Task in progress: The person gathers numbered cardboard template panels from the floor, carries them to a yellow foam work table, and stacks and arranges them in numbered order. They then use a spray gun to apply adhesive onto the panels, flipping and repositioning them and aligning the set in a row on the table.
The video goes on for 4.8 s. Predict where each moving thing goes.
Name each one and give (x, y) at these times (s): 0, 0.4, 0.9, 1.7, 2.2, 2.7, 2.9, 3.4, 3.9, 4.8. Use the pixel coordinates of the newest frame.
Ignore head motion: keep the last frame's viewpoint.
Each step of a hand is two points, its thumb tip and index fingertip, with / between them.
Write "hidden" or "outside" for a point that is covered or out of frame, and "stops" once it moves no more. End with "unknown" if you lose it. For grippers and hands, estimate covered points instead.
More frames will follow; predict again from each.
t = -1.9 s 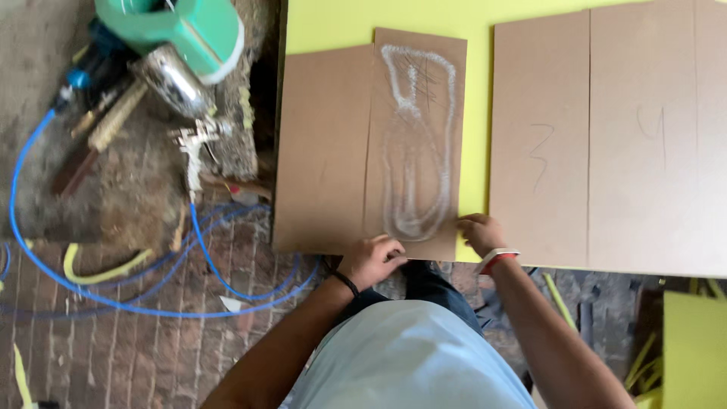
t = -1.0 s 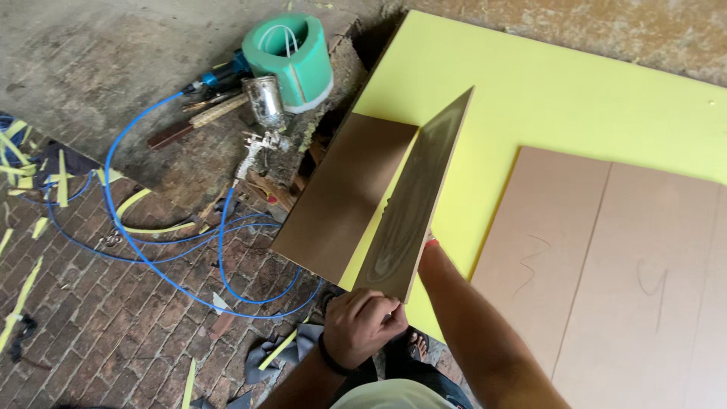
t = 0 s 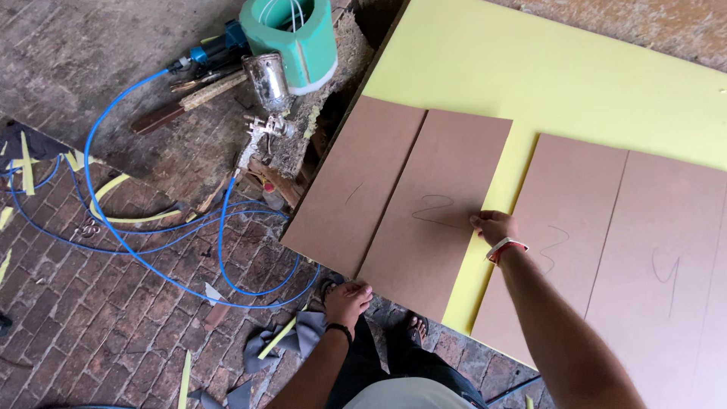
right hand: (472, 217)/(475, 217) (475, 217)/(477, 217) (473, 217)/(477, 216) (471, 217)/(475, 216) (472, 214)/(474, 214) (477, 219)/(481, 217) (478, 220)/(482, 220) (483, 225)/(488, 228) (483, 227)/(486, 231) (479, 225)/(488, 223)

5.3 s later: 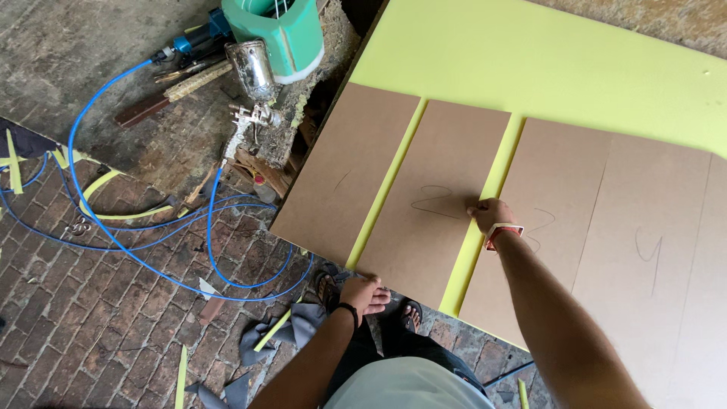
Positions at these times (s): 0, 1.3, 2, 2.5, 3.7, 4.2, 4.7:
cardboard panel marked 3: (538, 227) (538, 227) (539, 239) (537, 244) (519, 231) (522, 233) (525, 236)
left hand: (378, 281)/(382, 285) (412, 308)/(415, 259) (454, 294)/(452, 263) (467, 270)/(465, 275) (430, 318)/(454, 269) (437, 324)/(458, 273) (441, 326)/(464, 277)
right hand: (467, 208)/(477, 206) (459, 211)/(466, 209) (522, 296)/(558, 280) (530, 282)/(570, 277) (524, 270)/(550, 259) (530, 273)/(553, 262) (535, 272)/(561, 263)

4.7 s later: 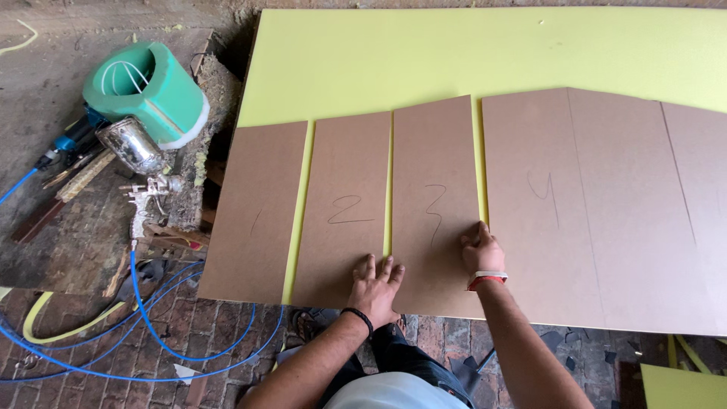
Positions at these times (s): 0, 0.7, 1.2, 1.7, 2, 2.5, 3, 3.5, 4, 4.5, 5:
cardboard panel marked 3: (435, 209) (438, 210) (439, 211) (373, 180) (340, 196) (347, 207) stops
metal spray gun with cup: (144, 176) (144, 176) (144, 176) (144, 176) (144, 176) (171, 177) (283, 173) (378, 117) (425, 158) (375, 310) (395, 220)
blue spray gun air hose: (161, 343) (161, 343) (161, 343) (161, 343) (161, 343) (161, 343) (161, 343) (326, 283) (336, 308) (306, 398) (288, 344)
left hand: (395, 319)/(401, 265) (396, 322)/(403, 267) (395, 322)/(404, 266) (337, 272)/(328, 247) (237, 252)/(222, 242) (190, 220)/(183, 220) (268, 253)/(262, 225) (268, 300)/(269, 307) (284, 303)/(285, 303) (281, 369)/(292, 352) (272, 325)/(274, 315)
right hand: (463, 237)/(483, 220) (465, 241)/(481, 238) (466, 244)/(484, 238) (379, 208)/(381, 209) (335, 258)/(343, 238) (281, 253)/(291, 242) (273, 207)/(295, 189) (361, 147)/(367, 151) (403, 188)/(418, 180) (377, 348)/(385, 344) (380, 251)/(404, 237)

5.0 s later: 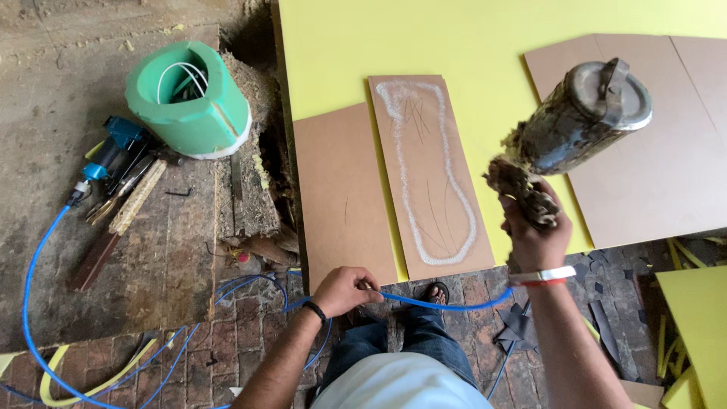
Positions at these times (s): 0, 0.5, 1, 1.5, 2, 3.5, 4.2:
cardboard panel marked 3: (428, 176) (428, 176) (428, 176) (428, 176) (428, 176) (485, 135) (485, 148)
metal spray gun with cup: (540, 159) (530, 172) (331, 178) (233, 179) (224, 184) stops
blue spray gun air hose: (437, 306) (438, 319) (248, 339) stops
left hand: (381, 302)/(376, 294) (381, 311)/(380, 297) (345, 245)/(341, 230) (243, 226)/(251, 217) (274, 243)/(263, 222) (495, 201)/(482, 190) (462, 260)/(462, 262)
right hand: (503, 199)/(519, 182) (500, 212)/(511, 192) (327, 229)/(336, 190) (368, 252)/(367, 244) (431, 241)/(436, 235) (476, 145)/(484, 135) (505, 146)/(504, 145)

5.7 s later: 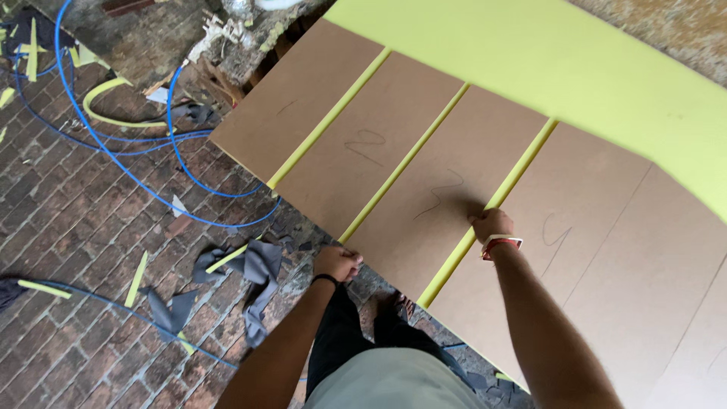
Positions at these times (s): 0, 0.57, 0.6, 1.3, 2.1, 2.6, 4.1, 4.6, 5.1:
wide cardboard panel marked 4: (591, 273) (591, 273) (591, 273) (591, 273) (591, 273) (591, 273) (623, 204) (419, 169) (426, 177)
left hand: (360, 257)/(359, 261) (382, 260)/(391, 240) (381, 261)/(391, 240) (390, 271)/(383, 248) (429, 197)/(450, 164) (426, 205)/(435, 164) (416, 215)/(448, 218) (313, 158)/(318, 161) (237, 68)/(216, 54)
right hand: (469, 217)/(480, 218) (466, 219)/(476, 219) (465, 219)/(476, 219) (453, 218)/(477, 185) (478, 181)/(498, 152) (487, 189)/(502, 168) (514, 362)/(559, 291) (391, 262)/(438, 228) (312, 212)/(341, 169)

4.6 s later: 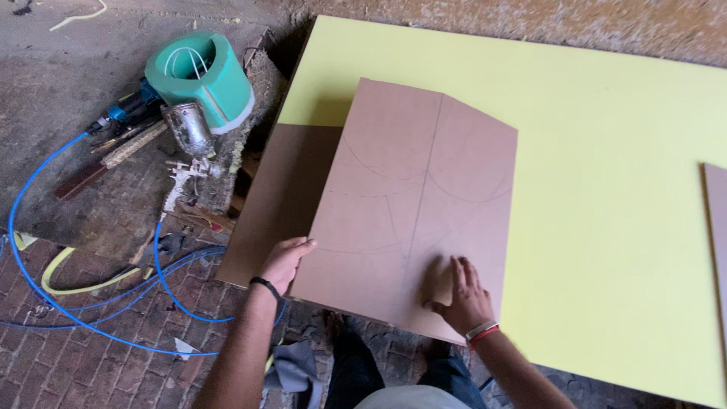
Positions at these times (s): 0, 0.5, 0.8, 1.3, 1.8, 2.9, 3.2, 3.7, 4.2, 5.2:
metal spray gun with cup: (190, 157) (189, 158) (200, 165) (336, 164) (402, 132) (543, 326) (460, 354) (432, 272) (476, 283) (495, 270)
blue spray gun air hose: (173, 301) (173, 301) (173, 301) (173, 301) (363, 281) (387, 391) (349, 400) (349, 356) (367, 358) (383, 360)
left hand: (314, 242)/(318, 242) (205, 190)/(179, 186) (217, 194)/(206, 194) (327, 232)/(321, 202) (299, 286)/(295, 288) (337, 358)/(335, 353) (317, 377)/(317, 371) (278, 335)/(277, 332) (304, 327)/(302, 323) (321, 336)/(318, 329)
right hand: (429, 307)/(456, 255) (334, 293)/(342, 241) (330, 297)/(341, 239) (324, 206)/(357, 188) (397, 158)/(399, 163) (511, 335)/(524, 324) (440, 373)/(454, 352) (413, 288)/(435, 274) (454, 296)/(475, 282) (468, 288)/(483, 272)

